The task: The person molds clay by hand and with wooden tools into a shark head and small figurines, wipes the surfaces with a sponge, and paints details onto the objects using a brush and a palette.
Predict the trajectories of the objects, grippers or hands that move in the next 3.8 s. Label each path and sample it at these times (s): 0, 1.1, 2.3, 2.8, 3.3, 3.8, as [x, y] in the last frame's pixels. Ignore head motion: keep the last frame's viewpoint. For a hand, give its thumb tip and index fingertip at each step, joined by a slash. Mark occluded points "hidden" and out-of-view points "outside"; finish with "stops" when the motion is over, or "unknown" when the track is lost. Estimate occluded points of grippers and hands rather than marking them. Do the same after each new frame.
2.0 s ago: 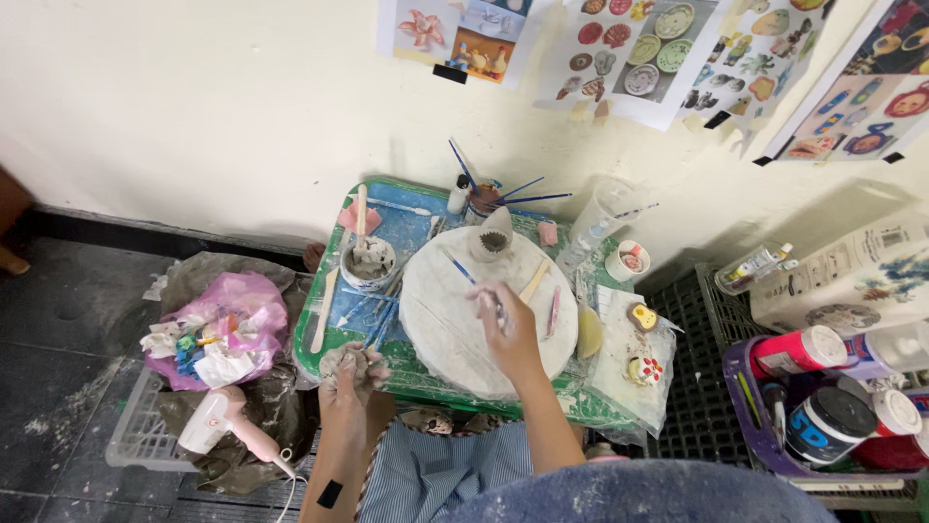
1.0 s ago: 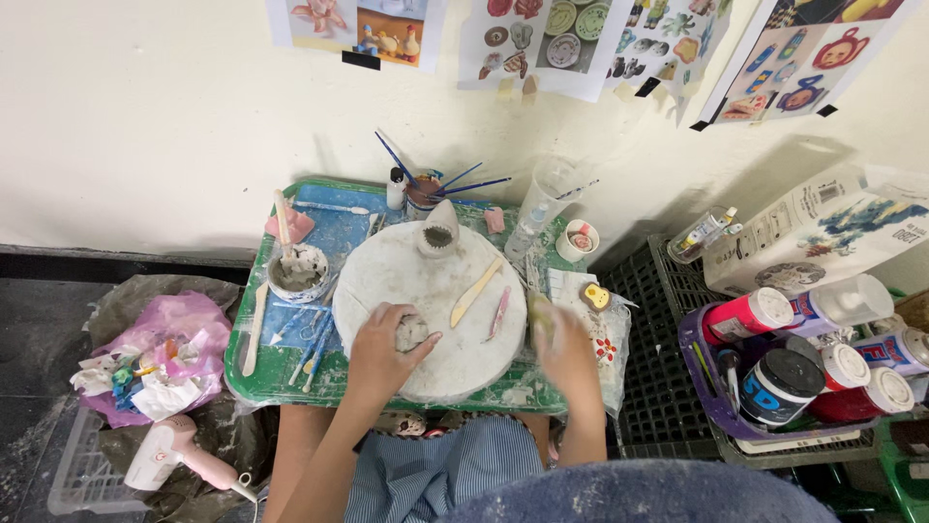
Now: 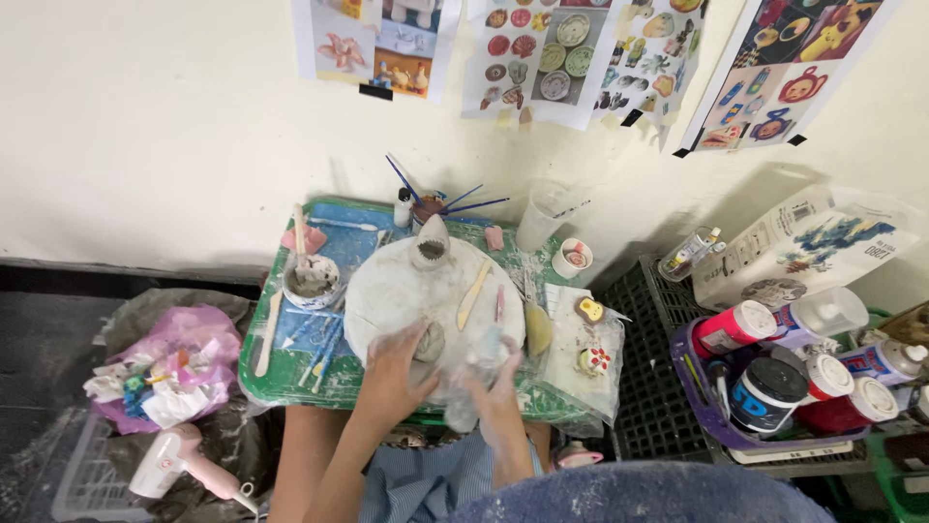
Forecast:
lump of gray clay: [427, 343] [423, 384] [403, 382] [280, 365] [303, 354] [311, 347]
small clear spray bottle: [473, 384] [473, 427] [477, 436] [554, 397] [540, 251] [529, 253]
left hand: [436, 370]/[424, 314] [412, 370]/[429, 369] [396, 375]/[410, 374] [301, 368]/[272, 343] [325, 355]/[285, 336] [397, 364]/[395, 352]
right hand: [467, 369]/[490, 342] [454, 423]/[488, 377] [461, 427]/[493, 382] [557, 381]/[581, 357] [521, 249]/[543, 232] [515, 253]/[545, 228]

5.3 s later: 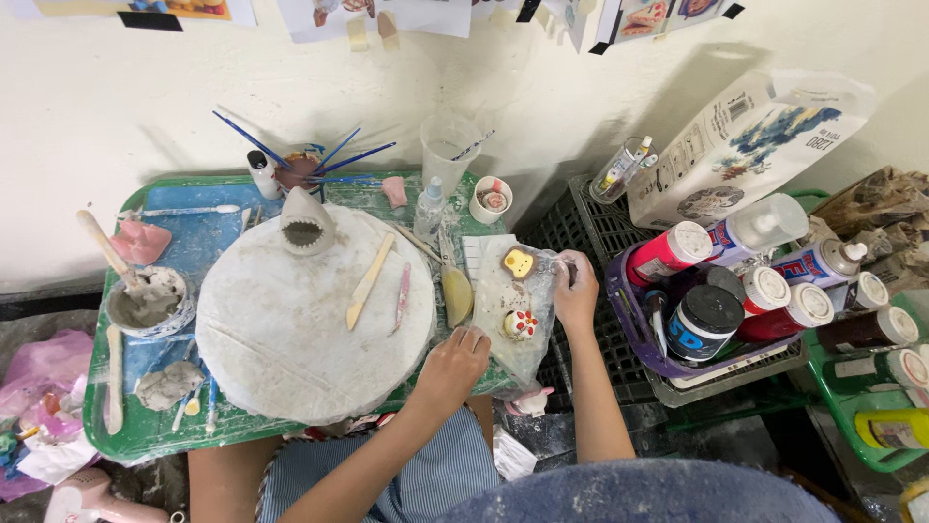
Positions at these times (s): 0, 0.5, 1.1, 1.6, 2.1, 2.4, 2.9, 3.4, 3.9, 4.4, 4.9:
clear plastic sheet: [515, 308] [486, 324] [262, 379] [267, 394] [320, 395] [320, 395] [320, 395] [320, 379] [322, 380] [326, 378] [309, 389]
yellow and brown toast figurine: [518, 263] [483, 267] [234, 331] [227, 352] [220, 384] [179, 403] [21, 453] stops
strawberry cake figurine: [520, 324] [497, 341] [302, 377] [312, 387] [368, 365] [376, 364] [379, 354] [378, 354] [380, 351] [381, 350] [371, 385]
left hand: [468, 360]/[477, 344] [456, 391]/[453, 376] [275, 467]/[261, 451] [314, 490]/[295, 465] [278, 386]/[236, 342] [276, 387]/[237, 351] [309, 403]/[285, 367] [371, 449]/[341, 399] [373, 472]/[344, 402] [347, 432]/[349, 406] [349, 446]/[317, 388]
right hand: [560, 267]/[561, 259] [539, 262]/[538, 253] [288, 289]/[278, 277] [318, 387]/[323, 337] [371, 388]/[377, 335] [375, 391]/[380, 336] [378, 374]/[382, 323] [373, 372]/[375, 325] [376, 364]/[376, 323] [374, 364]/[371, 327] [362, 422]/[374, 369]

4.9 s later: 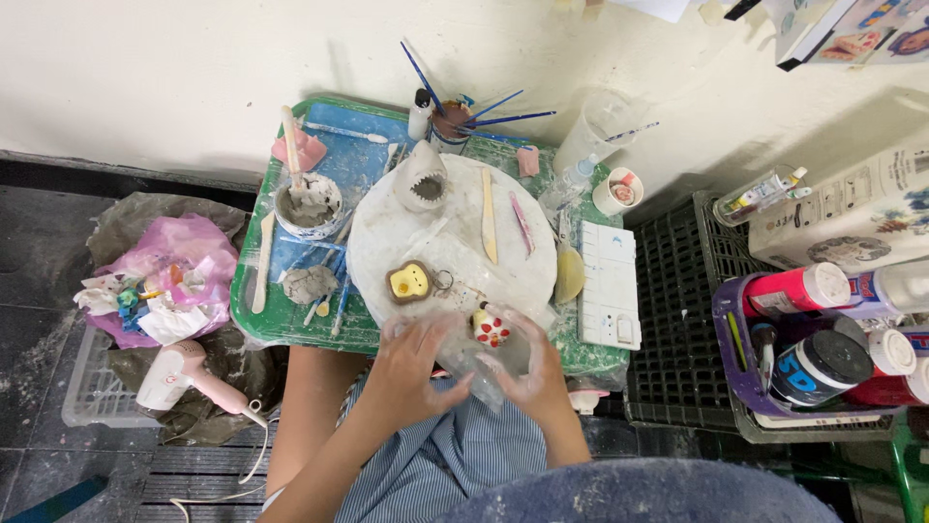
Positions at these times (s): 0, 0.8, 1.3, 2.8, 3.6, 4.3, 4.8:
clear plastic sheet: [462, 312] [431, 294] [421, 308] [433, 308] [433, 308] [383, 285] [293, 102]
yellow and brown toast figurine: [408, 282] [408, 282] [382, 248] [611, 290] stops
strawberry cake figurine: [489, 328] [431, 325] [449, 311] [449, 311] [449, 311] [417, 296] [331, 145]
left hand: [475, 376]/[459, 314] [453, 341]/[439, 301] [391, 277]/[382, 222] [505, 325]/[504, 257] [450, 351]/[397, 285] [364, 304]/[343, 261] [255, 166]/[232, 128]
right hand: [482, 359]/[509, 313] [464, 316]/[479, 282] [479, 306]/[476, 285] [614, 304]/[614, 289] [512, 300]/[511, 283] [403, 320]/[430, 281] [318, 165]/[341, 128]

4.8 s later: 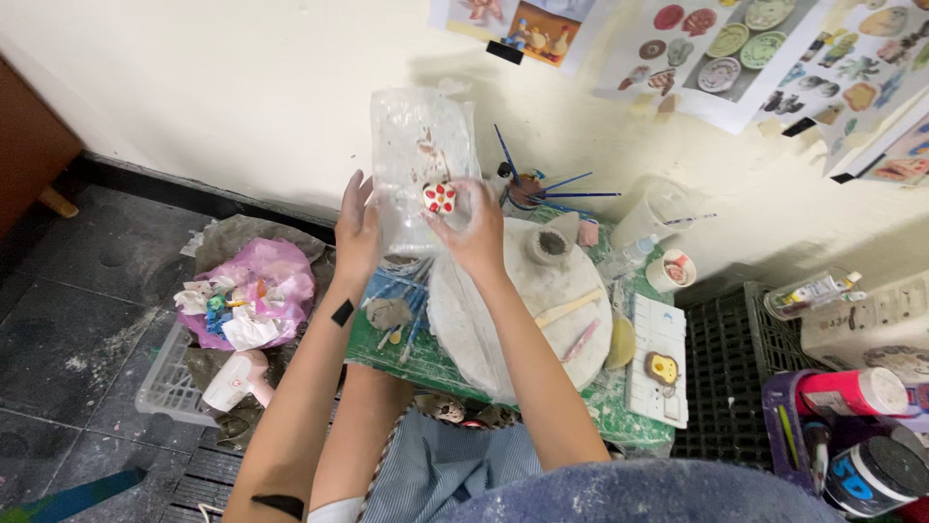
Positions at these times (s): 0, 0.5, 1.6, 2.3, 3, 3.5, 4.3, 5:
clear plastic sheet: [424, 163] [383, 155] [475, 329] [466, 344] [460, 338] stops
strawberry cake figurine: [438, 199] [413, 198] [503, 341] [497, 351] [501, 350] [497, 354] stops
left hand: [372, 207]/[360, 174] [369, 201]/[366, 183] [455, 359]/[453, 325] [458, 371]/[452, 334] [465, 369]/[460, 344] [477, 382]/[462, 354] [483, 376]/[477, 361] [477, 370]/[470, 359]
right hand: [427, 214]/[454, 188] [409, 216]/[423, 179] [508, 357]/[512, 322] [491, 372]/[504, 329] [508, 367]/[507, 327] [503, 370]/[506, 333] [496, 377]/[503, 334] [491, 375]/[509, 339]

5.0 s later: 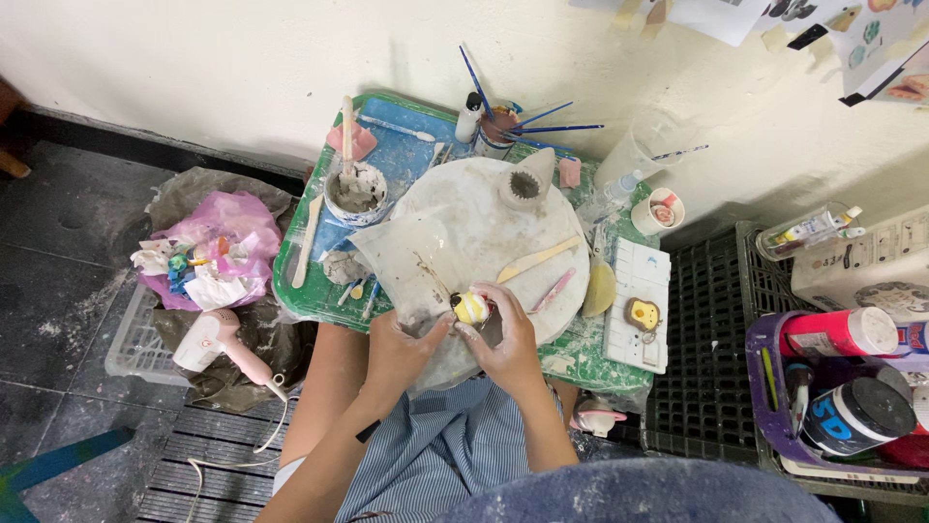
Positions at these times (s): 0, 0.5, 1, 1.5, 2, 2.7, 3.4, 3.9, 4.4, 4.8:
clear plastic sheet: [421, 283] [432, 284] [436, 285] [440, 286] [441, 279] [456, 273] [458, 276] [462, 278] [467, 286] [459, 297]
strawberry cake figurine: [470, 308] [474, 310] [479, 315] [480, 320] [484, 318] [479, 319] [477, 331] [481, 335] [485, 327] [483, 315]
left hand: [447, 322]/[439, 311] [440, 312]/[440, 307] [451, 314]/[446, 307] [453, 309]/[452, 302] [454, 319]/[454, 304] [461, 299]/[456, 287] [452, 306]/[452, 294] [465, 307]/[449, 285] [460, 297]/[456, 243] [462, 311]/[457, 289]
right hand: [460, 326]/[477, 288] [457, 328]/[483, 297] [463, 331]/[479, 298] [460, 332]/[479, 302] [464, 331]/[491, 291] [456, 322]/[484, 293] [455, 341]/[480, 306] [464, 348]/[482, 313] [477, 346]/[483, 305] [487, 329]/[479, 282]

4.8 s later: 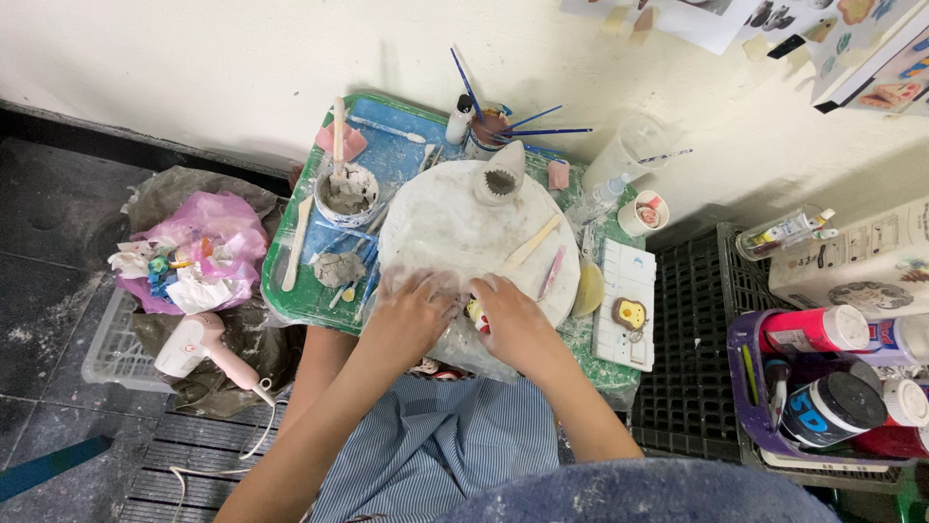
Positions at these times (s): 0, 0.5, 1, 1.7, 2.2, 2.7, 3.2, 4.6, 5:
clear plastic sheet: [453, 298] [463, 295] [489, 302] [490, 327] [477, 312] [464, 311] stops
strawberry cake figurine: [478, 315] [480, 332] [505, 342] [523, 329] [521, 335] [512, 330] [490, 334] [516, 356] [503, 338]
left hand: [457, 312]/[451, 290] [460, 319]/[460, 307] [478, 329]/[467, 313] [493, 306]/[502, 276] [506, 341]/[521, 312] [492, 358]/[501, 314] [491, 356]/[489, 310] [499, 378]/[512, 330] [499, 364]/[507, 308]
right hand: [482, 330]/[473, 282] [470, 352]/[477, 312] [494, 360]/[504, 322] [527, 348]/[525, 336] [512, 346]/[535, 346] [508, 332]/[542, 331] [506, 344]/[527, 318] [559, 296]/[529, 297] [553, 301]/[540, 294]

